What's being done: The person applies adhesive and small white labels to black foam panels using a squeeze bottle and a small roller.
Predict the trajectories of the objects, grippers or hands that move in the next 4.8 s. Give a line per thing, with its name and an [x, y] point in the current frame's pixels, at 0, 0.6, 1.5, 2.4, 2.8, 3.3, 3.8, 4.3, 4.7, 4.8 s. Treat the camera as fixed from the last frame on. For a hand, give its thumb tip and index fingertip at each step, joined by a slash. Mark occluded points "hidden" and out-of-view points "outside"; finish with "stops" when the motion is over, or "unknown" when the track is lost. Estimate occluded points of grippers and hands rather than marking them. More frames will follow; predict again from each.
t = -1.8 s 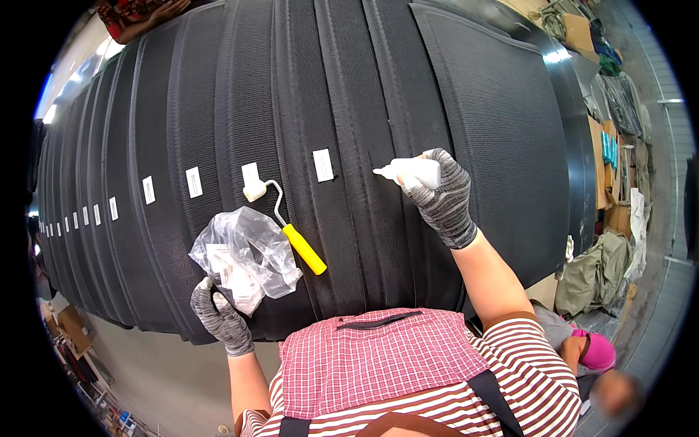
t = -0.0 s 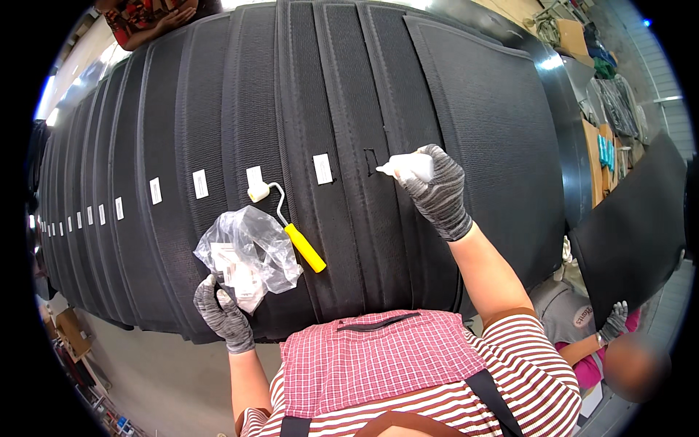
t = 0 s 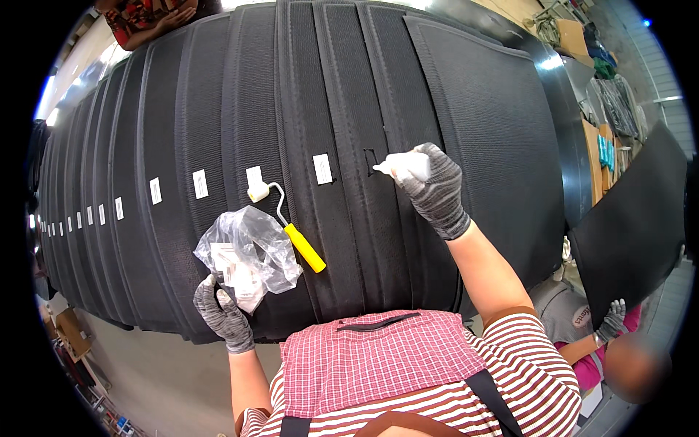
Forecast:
white glue squeeze bottle: [406, 166] [402, 165] [381, 235] [388, 229] stops
clear plastic bag of labels: [248, 257] [248, 257] [249, 249] [245, 249] [250, 242] [239, 254] stops
small white label: hidden hidden hidden hidden hidden [286, 240] [332, 230] [370, 224] [372, 175] [370, 173]
left hand: [220, 290]/[211, 279] [220, 288]/[212, 276] [254, 280]/[231, 265] [246, 272]/[237, 264] [248, 270]/[237, 261] [252, 269]/[240, 250] [251, 231]/[242, 215] [368, 230]/[362, 222] [336, 188]/[337, 177] [337, 190]/[338, 180]
right hand: [393, 167]/[408, 153] [391, 164]/[407, 148] [376, 211]/[374, 197] [289, 231]/[277, 226] [266, 223]/[263, 208] [298, 244]/[294, 228] [341, 226]/[339, 214] [378, 229]/[370, 210] [380, 165]/[380, 160] [376, 161]/[377, 156]

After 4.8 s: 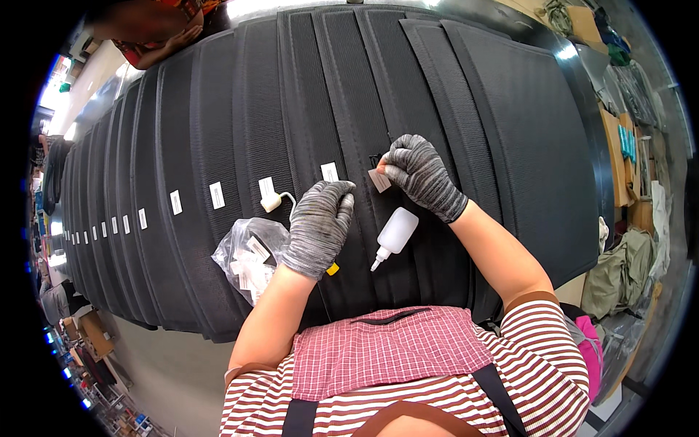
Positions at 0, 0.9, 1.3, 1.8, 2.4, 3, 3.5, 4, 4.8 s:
white glue squeeze bottle: [396, 233] [396, 233] [396, 233] [396, 233] [396, 233] [396, 233] [396, 233] [404, 215] [444, 232]
small roller with yellow handle: [303, 229] [303, 229] [303, 229] [392, 203] [406, 172] [413, 219] [387, 249] [351, 268] [351, 268]
clear plastic bag of labels: [252, 258] [252, 258] [252, 258] [252, 258] [252, 258] [252, 258] [252, 258] [261, 259] [273, 225]
left hand: [346, 198]/[347, 187] [364, 197]/[372, 179] [262, 247]/[259, 238] [230, 287]/[229, 283] [231, 286]/[229, 283] [232, 287]/[230, 283] [233, 281]/[231, 277] [269, 283]/[251, 270] [296, 253]/[280, 238]
right hand: [384, 167]/[385, 162] [384, 157]/[385, 151] [344, 230]/[340, 213] [394, 230]/[399, 197] [406, 189]/[406, 162] [415, 231]/[413, 204] [393, 264]/[389, 230] [415, 217]/[394, 200] [448, 245]/[441, 210]

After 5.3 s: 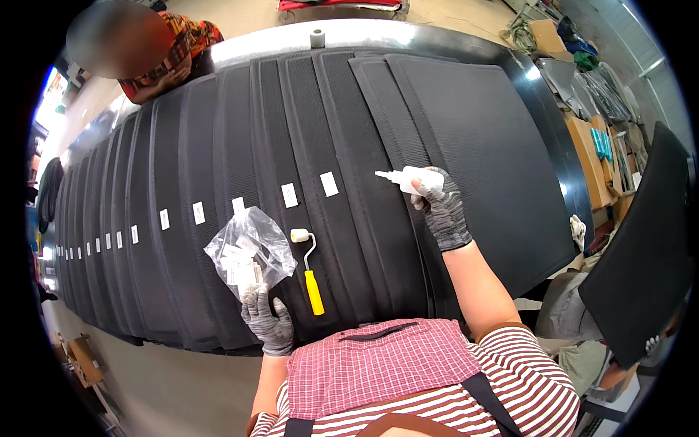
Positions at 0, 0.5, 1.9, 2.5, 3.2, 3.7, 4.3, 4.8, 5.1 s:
white glue squeeze bottle: [416, 180] [398, 169] [398, 159] [405, 178] [394, 171] [391, 169] [397, 170] [403, 239] [400, 236]
left hand: [273, 300]/[260, 287] [274, 306]/[263, 292] [275, 305]/[266, 290] [275, 304]/[266, 290] [275, 304]/[267, 290] [274, 304]/[266, 289] [274, 303]/[267, 289] [283, 289]/[263, 272] [274, 277]/[266, 276]
right hand: [414, 177]/[414, 175] [388, 170]/[401, 160] [388, 160]/[401, 149] [394, 180]/[410, 164] [385, 173]/[400, 161] [382, 171]/[396, 158] [384, 172]/[401, 159] [418, 216]/[417, 206] [295, 237]/[284, 235]

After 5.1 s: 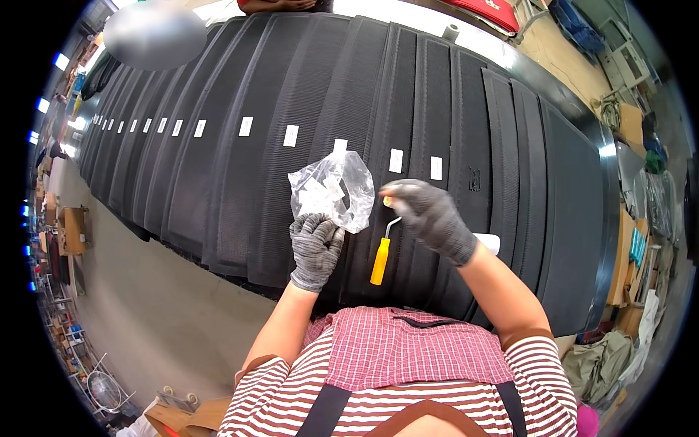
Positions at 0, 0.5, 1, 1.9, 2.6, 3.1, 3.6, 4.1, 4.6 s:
small roller with yellow handle: [386, 239] [386, 239] [386, 239] [386, 239] [386, 239] [386, 239] [427, 234] [487, 182] [490, 197]
small white label: hidden hidden [405, 217] [470, 189] [469, 185] [478, 181] stops
left hand: [340, 231]/[334, 226] [343, 229]/[341, 221] [406, 217]/[411, 217] [450, 202]/[452, 195] [455, 204]/[460, 196] [357, 184]/[364, 171] [295, 224]/[297, 215] [291, 223]/[293, 214] [290, 221]/[293, 213]
right hand: [396, 201]/[386, 195] [356, 198]/[355, 191] [422, 233]/[427, 204] [475, 184]/[474, 183] [473, 179]/[474, 177] [412, 267]/[406, 248] [436, 265]/[447, 232] [489, 202]/[493, 183] [489, 214]/[493, 194]

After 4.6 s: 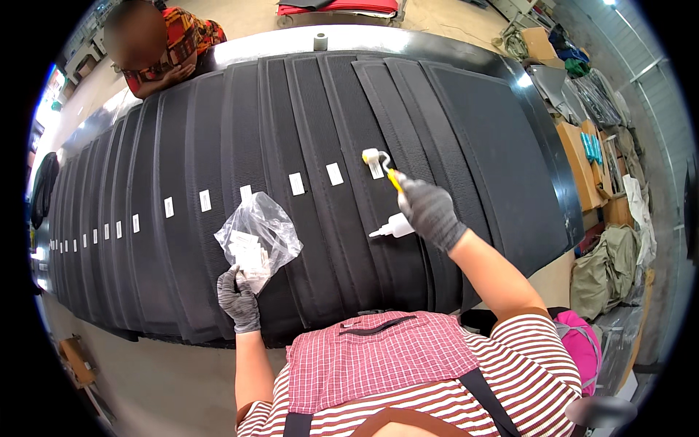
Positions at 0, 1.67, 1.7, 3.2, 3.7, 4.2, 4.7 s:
white glue squeeze bottle: [399, 225] [397, 225] [399, 224] [444, 180] [438, 162] [438, 162] [448, 176]
small roller with yellow handle: [393, 177] [354, 257] stops
clear plastic bag of labels: [258, 239] [281, 225] [280, 225] [269, 243] stops
left hand: [236, 275]/[236, 267] [291, 261]/[286, 257] [290, 262]/[285, 257] [281, 277]/[276, 271] stops
right hand: [402, 192]/[399, 172] [402, 234]/[400, 212] [402, 236]/[401, 215] [438, 184]/[445, 174] [430, 165]/[436, 156] [432, 165]/[438, 156] [440, 180]/[447, 171]

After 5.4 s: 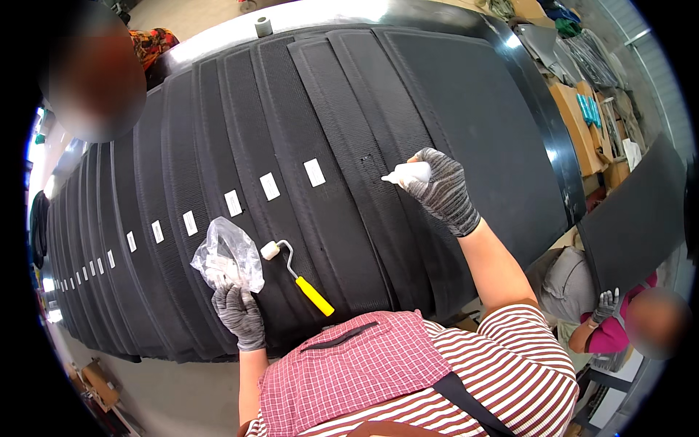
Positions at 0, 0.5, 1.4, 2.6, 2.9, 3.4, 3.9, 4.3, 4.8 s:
white glue squeeze bottle: [410, 174] [404, 176] [394, 169] [403, 227] [406, 236] stops
clear plastic bag of labels: [227, 257] [228, 255] [226, 255] [236, 247] [271, 250] [265, 256] [263, 252] [265, 246] [276, 256]
left hand: [243, 292]/[237, 288] [243, 291]/[238, 287] [242, 290]/[237, 286] [252, 284]/[247, 280] [279, 290]/[274, 285] [284, 287]/[278, 283] [284, 282]/[272, 270] [285, 270]/[282, 260] [276, 284]/[268, 268]
right hand: [401, 179]/[411, 164] [396, 182]/[405, 167] [387, 172]/[397, 158] [400, 226]/[412, 215] [331, 251]/[322, 243] [271, 247]/[274, 237] [270, 268]/[260, 246] [283, 247]/[275, 233] [264, 255]/[278, 245]

